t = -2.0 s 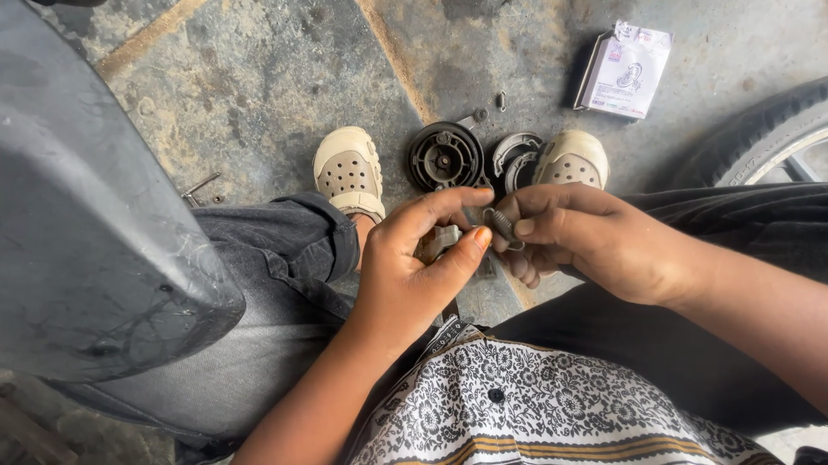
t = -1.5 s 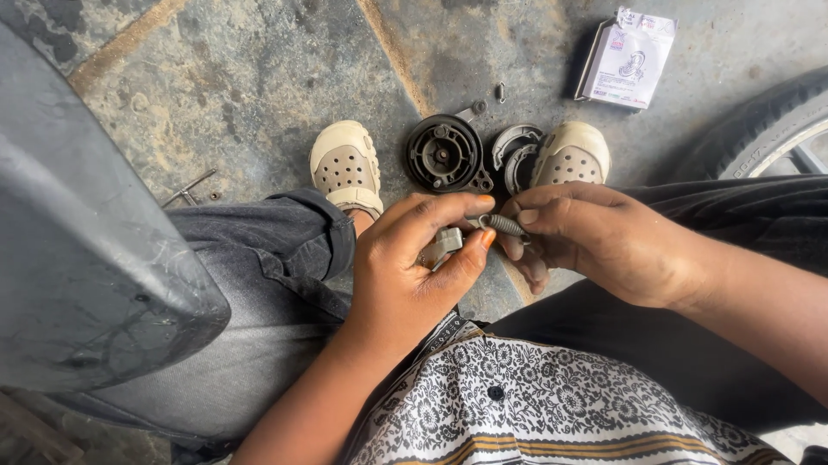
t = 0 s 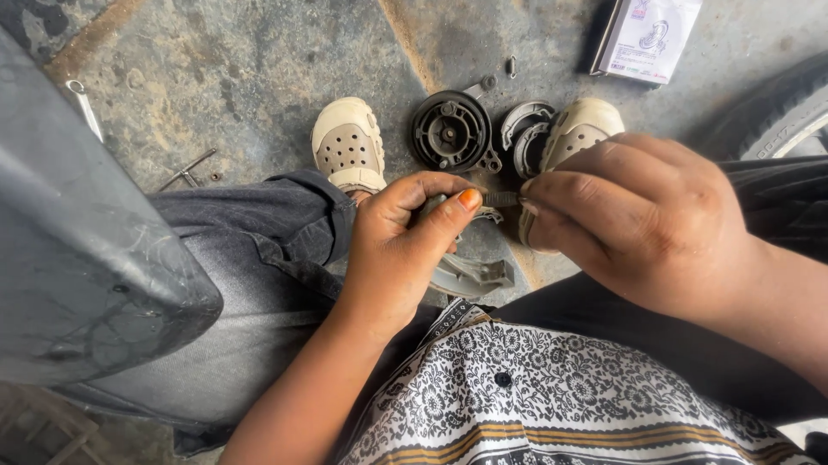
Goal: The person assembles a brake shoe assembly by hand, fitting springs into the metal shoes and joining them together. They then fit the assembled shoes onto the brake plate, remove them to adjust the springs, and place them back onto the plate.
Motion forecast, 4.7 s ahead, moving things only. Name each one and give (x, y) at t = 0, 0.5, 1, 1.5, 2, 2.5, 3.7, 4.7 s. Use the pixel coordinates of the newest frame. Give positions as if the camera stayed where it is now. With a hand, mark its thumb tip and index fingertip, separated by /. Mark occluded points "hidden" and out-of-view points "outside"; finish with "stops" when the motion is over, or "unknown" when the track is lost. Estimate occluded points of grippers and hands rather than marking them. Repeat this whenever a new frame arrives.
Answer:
curved metal brake shoe: (453, 271) (451, 276) (450, 282) (442, 284) (436, 289) (433, 288) (441, 133) (343, 159)
small coil spring: (501, 199) (497, 202) (503, 206) (502, 243) (487, 290) (487, 272) (526, 166) (454, 184)
left hand: (471, 200)/(476, 197) (467, 200)/(473, 198) (473, 207)/(480, 206) (446, 176)/(455, 177) (439, 173)/(451, 174) (430, 171)/(443, 171) (500, 174)/(443, 69) (432, 212)/(332, 112)
right hand: (538, 227)/(539, 187) (512, 238)/(503, 185) (521, 229)/(515, 192) (519, 252)/(515, 239) (502, 297)/(498, 285) (518, 271)/(498, 252) (539, 171)/(553, 151) (526, 156)/(532, 135)

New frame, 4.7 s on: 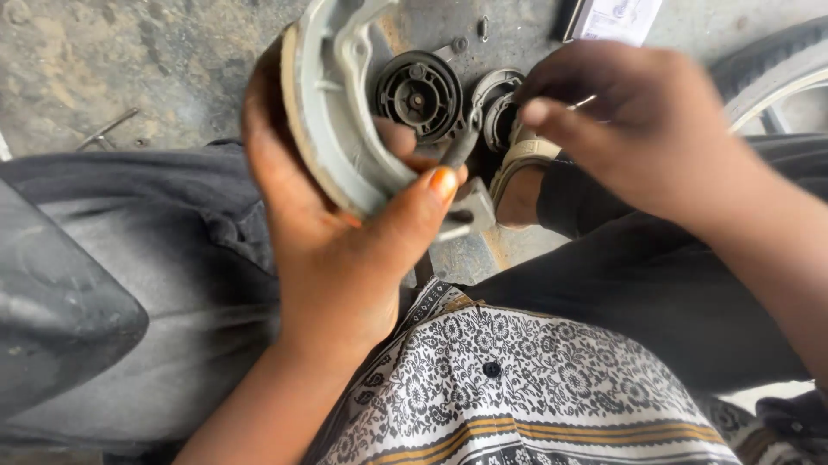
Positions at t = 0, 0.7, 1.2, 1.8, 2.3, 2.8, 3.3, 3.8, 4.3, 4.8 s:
curved metal brake shoe: (323, 116) (462, 193) (475, 226) (520, 244) (542, 247) (524, 181) (484, 181) (448, 237) (449, 244) (454, 249)
curved metal brake shoe: hidden hidden (599, 94) (584, 172) (590, 179) (607, 145) (553, 162) (560, 156) (562, 171) (571, 189)
small coil spring: (459, 149) (557, 243) (563, 280) (587, 297) (593, 299) (563, 244) (528, 250) (509, 225) (511, 242) (511, 255)
small coil spring: (581, 103) hidden hidden hidden hidden (675, 129) hidden hidden hidden hidden
left hand: (437, 182)/(306, 56) (532, 281)/(434, 136) (531, 300)/(466, 152) (546, 315)/(529, 202) (552, 314)/(549, 210) (548, 230)/(479, 109) (502, 221)/(425, 147) (475, 167)/(445, 137) (490, 157)/(470, 127) (490, 167)/(476, 139)
right hand: (525, 121)/(529, 99) (486, 180)/(483, 175) (620, 130)/(594, 58) (630, 239)/(591, 152) (644, 250)/(609, 152) (646, 196)/(635, 109) (593, 214)/(568, 114) (568, 212)/(538, 134) (564, 219)/(532, 126) (582, 203)/(533, 143)

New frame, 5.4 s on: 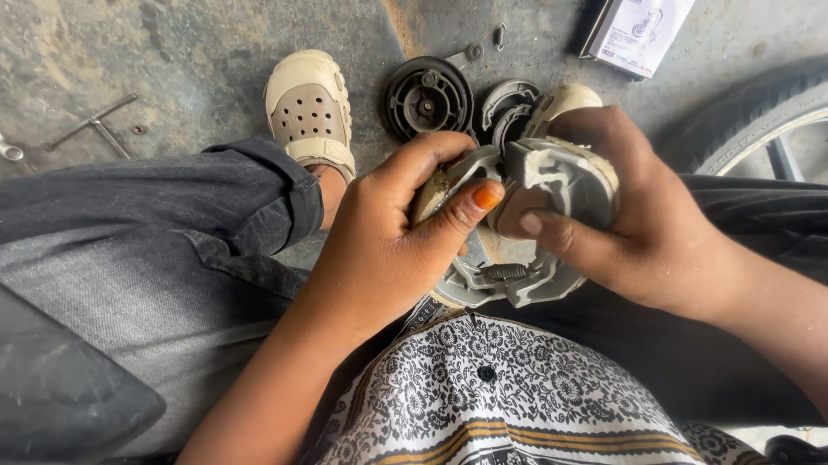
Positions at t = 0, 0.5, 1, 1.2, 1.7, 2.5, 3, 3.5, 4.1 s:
curved metal brake shoe: (446, 213) (445, 255) (448, 240) (439, 233) (444, 166) (451, 208) (446, 174) (458, 200) (460, 207)
curved metal brake shoe: (589, 207) (577, 198) (572, 174) (577, 175) (580, 167) (589, 172) (594, 173) (606, 176) (600, 185)
small coil spring: (505, 273) (508, 270) (507, 247) (510, 250) (513, 236) (516, 239) (522, 242) (537, 248) (537, 251)
left hand: (496, 193)/(484, 160) (494, 189)/(480, 154) (486, 150)/(451, 121) (472, 141)/(451, 124) (490, 148)/(468, 103) (459, 128)/(479, 95) (502, 159)/(489, 105) (445, 144)/(497, 94) (437, 142)/(549, 100)
right hand: (540, 230)/(548, 138) (530, 217)/(549, 138) (521, 186)/(549, 123) (521, 187)/(556, 115) (532, 171)/(555, 107) (559, 170)/(567, 101) (564, 172)/(566, 106) (573, 171)/(572, 106) (573, 175)/(569, 113)

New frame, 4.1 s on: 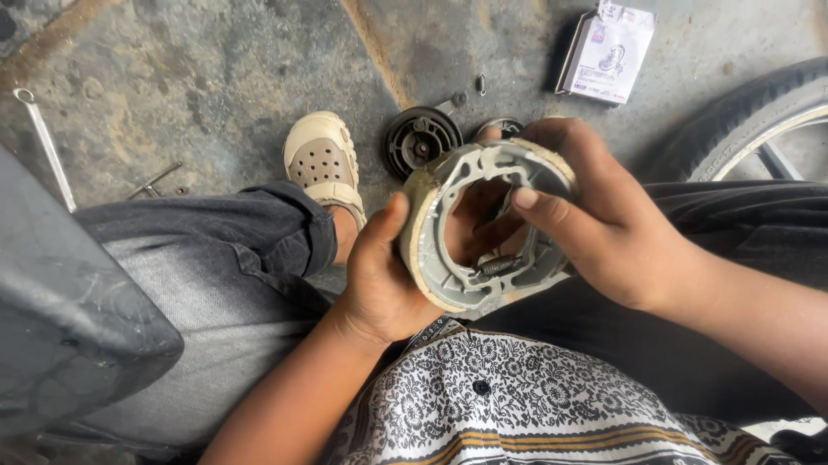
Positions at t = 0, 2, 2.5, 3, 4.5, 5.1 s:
curved metal brake shoe: (424, 232) hidden hidden hidden (467, 232) (464, 233)
curved metal brake shoe: (550, 204) hidden hidden hidden (570, 153) (582, 148)
small coil spring: (498, 265) hidden hidden hidden (525, 262) (525, 265)
small coil spring: hidden outside outside hidden (505, 189) (505, 187)
right hand: (522, 198)/(519, 147) outside outside (701, 58)/(673, 43) (536, 212)/(518, 196) (537, 210)/(520, 199)

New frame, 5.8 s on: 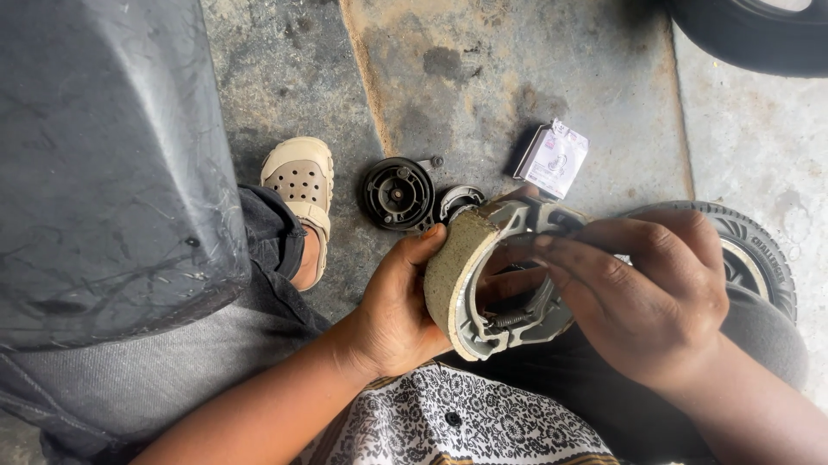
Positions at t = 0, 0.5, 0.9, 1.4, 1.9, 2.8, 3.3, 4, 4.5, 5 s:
curved metal brake shoe: (454, 278) (455, 277) (458, 279) (461, 281) (466, 279) (465, 257) (457, 260) (432, 244) (444, 255) (457, 259)
curved metal brake shoe: (559, 265) (559, 280) (579, 237) (570, 273) (574, 281) (561, 267) (578, 262) (559, 251) (568, 258) (576, 261)
small coil spring: (510, 318) (512, 320) (516, 321) (519, 324) (521, 321) (521, 299) (518, 301) (500, 292) (514, 298) (531, 302)
small coil spring: (521, 243) (526, 244) (530, 251) (536, 248) (539, 245) (528, 222) (519, 227) (492, 218) (501, 227) (501, 227)
left hand: (436, 222)/(520, 228) (436, 222)/(518, 221) (441, 225)/(523, 231) (445, 227)/(528, 229) (448, 226)/(533, 230) (443, 212)/(523, 209) (436, 205)/(529, 206) (410, 202)/(477, 200) (423, 212)/(485, 189) (451, 236)/(479, 187)
right hand: (551, 259)/(549, 239) (555, 253)/(563, 237) (555, 270)/(559, 257) (559, 273)/(577, 253) (581, 259)/(575, 238) (556, 227)/(567, 203) (571, 213)/(565, 177) (556, 264)/(523, 192) (587, 254)/(516, 185) (594, 259)/(530, 184)

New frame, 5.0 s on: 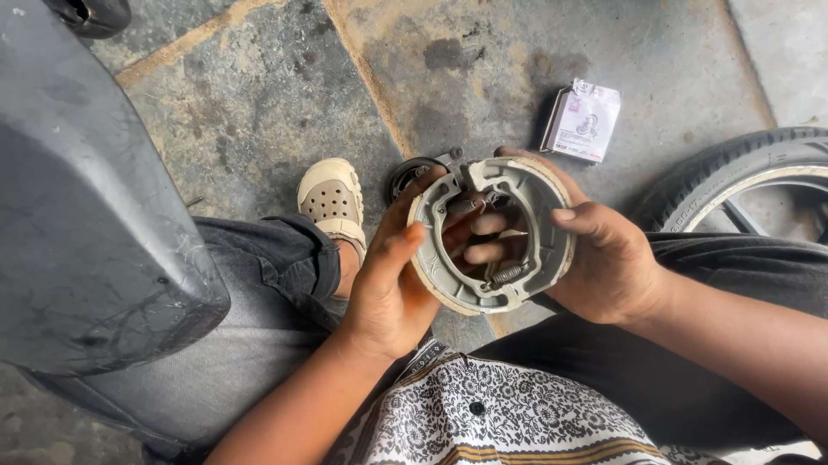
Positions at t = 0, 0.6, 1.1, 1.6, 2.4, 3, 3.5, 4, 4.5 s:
curved metal brake shoe: (427, 245) (434, 256) (428, 262) (425, 268) (403, 263) (367, 212) (415, 251) (408, 256) (408, 259)
curved metal brake shoe: (550, 226) (539, 225) (529, 229) (524, 230) (482, 248) (468, 257) (489, 224) stops
small coil spring: (508, 274) (504, 270) (498, 272) (493, 275) hidden hidden (476, 269) (466, 266) (468, 269)
small coil spring: (466, 207) (467, 204) (456, 210) (451, 212) hidden hidden (431, 214) stops
left hand: (409, 225)/(442, 173) (427, 235)/(435, 185) (432, 237)/(435, 203) (428, 221)/(439, 217) (413, 236)/(419, 227) (372, 229)/(374, 216) (429, 227)/(405, 207) (419, 225)/(398, 204) (419, 220)/(408, 203)
right hand: (558, 220)/(497, 160) (531, 205)/(498, 165) (523, 206)/(488, 173) (512, 208)/(477, 179) (481, 232)/(464, 207) (466, 220)/(455, 207) (482, 205)/(472, 190) (467, 200)/(452, 192) (475, 204)/(459, 190)

